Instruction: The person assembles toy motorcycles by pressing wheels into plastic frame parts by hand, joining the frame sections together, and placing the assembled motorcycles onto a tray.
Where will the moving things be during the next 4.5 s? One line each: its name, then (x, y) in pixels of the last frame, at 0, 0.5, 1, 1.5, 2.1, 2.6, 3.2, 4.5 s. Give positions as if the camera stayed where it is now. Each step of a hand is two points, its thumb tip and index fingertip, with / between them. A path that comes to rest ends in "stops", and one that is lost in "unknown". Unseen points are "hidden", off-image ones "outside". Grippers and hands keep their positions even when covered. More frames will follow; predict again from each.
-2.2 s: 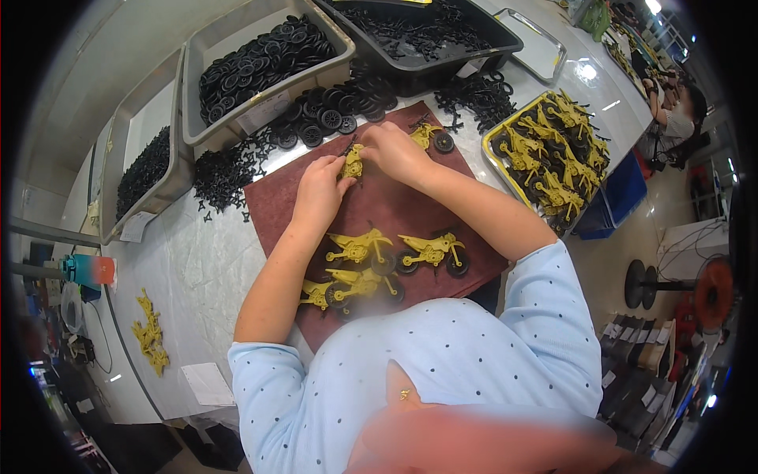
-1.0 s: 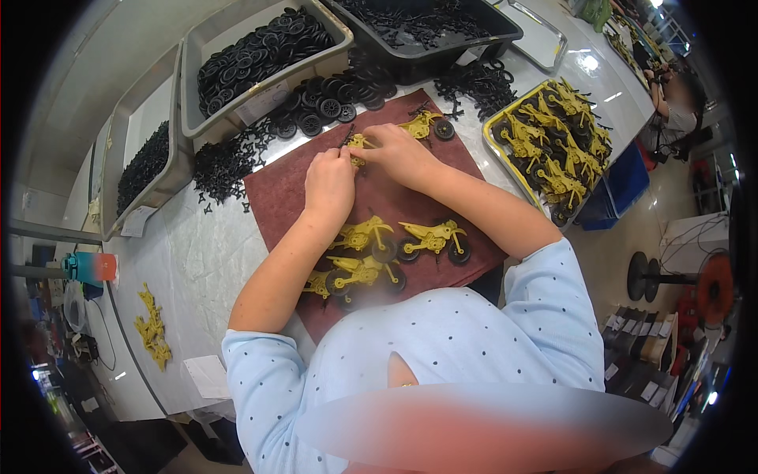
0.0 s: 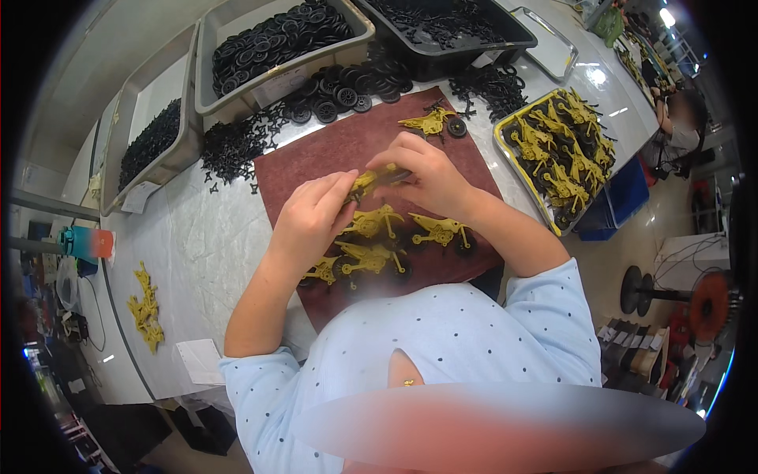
yellow toy motorcycle: (367, 184) (374, 180) (368, 188) (338, 171) (334, 176) (339, 173) (342, 182) (345, 174)
yellow plastic frame half: (365, 181) (373, 177) (367, 184) (335, 167) (267, 158) (273, 186) stops
left hand: (349, 205)/(354, 173) (353, 210)/(359, 179) (357, 211)/(360, 178) (330, 187)/(328, 165) (270, 170)/(260, 148) (331, 203)/(319, 168) (335, 199)/(324, 174) (338, 192)/(332, 170)
right hand: (381, 193)/(371, 167) (379, 194)/(377, 149) (382, 207)/(379, 152) (363, 166)/(353, 156) (368, 169)/(367, 159) (371, 170)/(377, 162) (332, 163)/(335, 147) (353, 142)/(342, 136)

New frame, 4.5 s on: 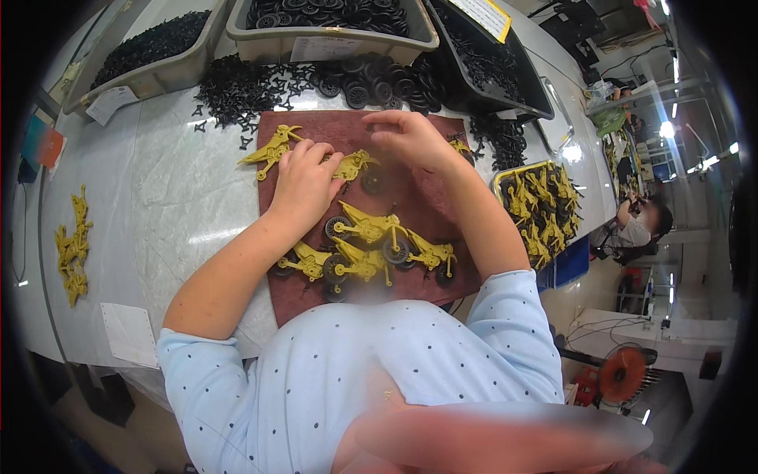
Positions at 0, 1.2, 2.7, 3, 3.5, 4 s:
yellow toy motorcycle: (352, 167) (354, 167) (340, 156) (337, 160) (349, 158) (349, 158)
yellow plastic frame half: (272, 149) (272, 149) (272, 149) (281, 140) (350, 154) (350, 154)
left hand: (336, 182)/(340, 157) (339, 183)/(340, 159) (332, 165)/(328, 134) (277, 163)/(269, 146) (337, 173)/(342, 150) (336, 170)/(342, 150)
right hand: (374, 138)/(363, 127) (367, 148)/(365, 141) (351, 185)/(350, 174) (355, 175)/(354, 165) (367, 148)/(374, 125) (360, 152)/(368, 139)

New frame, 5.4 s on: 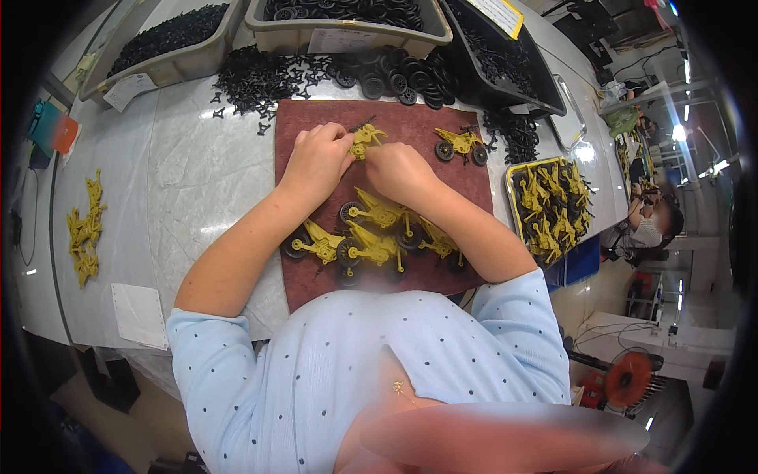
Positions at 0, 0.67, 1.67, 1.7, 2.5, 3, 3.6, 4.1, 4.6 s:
yellow toy motorcycle: (361, 145) (366, 143) (364, 144) (363, 144) (359, 143) (362, 129) (394, 171) (415, 206) (425, 220)
yellow plastic frame half: (361, 141) (366, 139) (363, 142) (363, 142) (359, 143) (361, 130) (398, 173) (422, 212) (433, 225)
left hand: (347, 158)/(352, 138) (354, 159)/(355, 142) (348, 163)/(350, 140) (348, 164)/(348, 138) (351, 153)/(355, 130) (353, 141)/(351, 126) (387, 186)/(389, 163) (403, 218)/(412, 189) (391, 230)/(408, 197)
right hand: (369, 166)/(374, 166) (386, 163)/(394, 151) (372, 157)/(366, 124) (373, 159)/(364, 126) (369, 144)/(362, 134) (371, 136)/(362, 118) (388, 191)/(402, 156) (410, 223)/(430, 186) (418, 243)/(442, 202)

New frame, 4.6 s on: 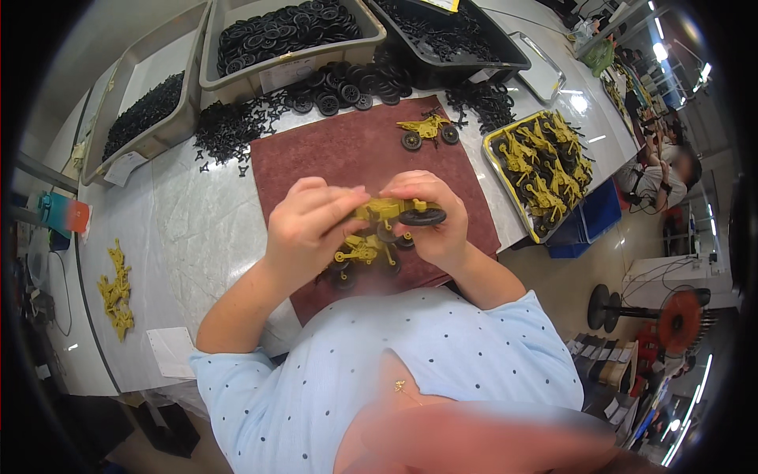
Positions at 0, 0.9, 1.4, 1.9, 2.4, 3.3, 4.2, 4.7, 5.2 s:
yellow toy motorcycle: (384, 211) (377, 208) (386, 206) (407, 222) (437, 203) (423, 220) (572, 165) (571, 160) hidden
yellow plastic frame half: (384, 213) (377, 211) (386, 207) (406, 224) (437, 204) (423, 220) hidden hidden hidden
yellow toy motorcycle: (366, 216) (366, 216) (366, 216) (366, 216) (366, 216) (365, 238) (498, 175) (537, 171) hidden
yellow toy motorcycle: (428, 230) (428, 230) (428, 230) (428, 230) (428, 230) (423, 235) (567, 169) (567, 165) hidden
left hand: (359, 229)/(360, 194) (358, 216)/(361, 195) (369, 212)/(365, 195) (396, 234)/(396, 208) (390, 224)/(391, 170) (349, 256)/(355, 223) (479, 179)/(504, 164) (533, 176)/(548, 161) (488, 167)/(504, 149)
right hand: (383, 234)/(393, 189) (386, 222)/(393, 191) (398, 207)/(392, 181) (413, 238)/(412, 206) (450, 209)/(444, 192) (425, 225)/(434, 210) (578, 153)/(575, 155) (563, 149)/(580, 156) (579, 188)/(587, 179)

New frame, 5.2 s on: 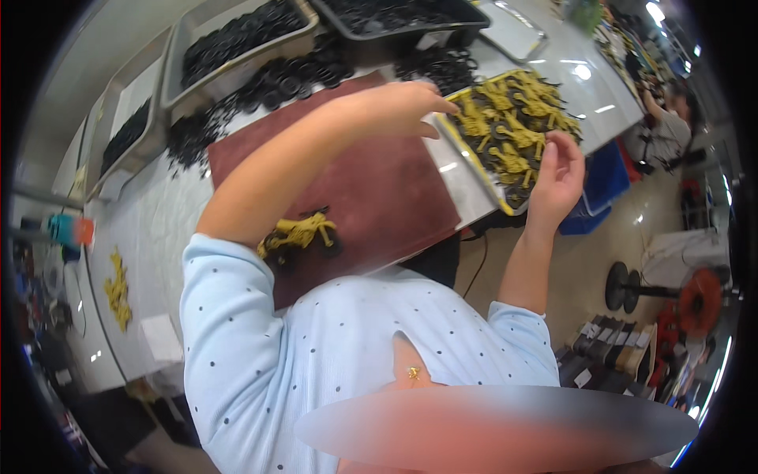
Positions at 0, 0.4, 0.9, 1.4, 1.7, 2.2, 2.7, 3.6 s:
yellow toy motorcycle: (306, 231) (308, 232) (302, 191) (329, 192) (323, 199) (323, 199) hidden hidden
yellow plastic frame half: hidden (307, 230) (304, 189) (334, 187) (291, 166) (316, 195) (318, 203) (315, 204)
left hand: (431, 135)/(452, 113) (303, 255)/(306, 217) (302, 217)/(303, 188) (327, 205)/(329, 176) (281, 168)/(296, 168) (286, 195)/(318, 191) (288, 206)/(322, 202) (295, 212)/(321, 203)
right hand: (547, 145)/(557, 132) (350, 226)/(342, 207) (339, 224)/(339, 201) (368, 214)/(372, 209) (383, 205)/(386, 198) (363, 189)/(362, 181) (352, 195)/(346, 187) (348, 196)/(343, 189)

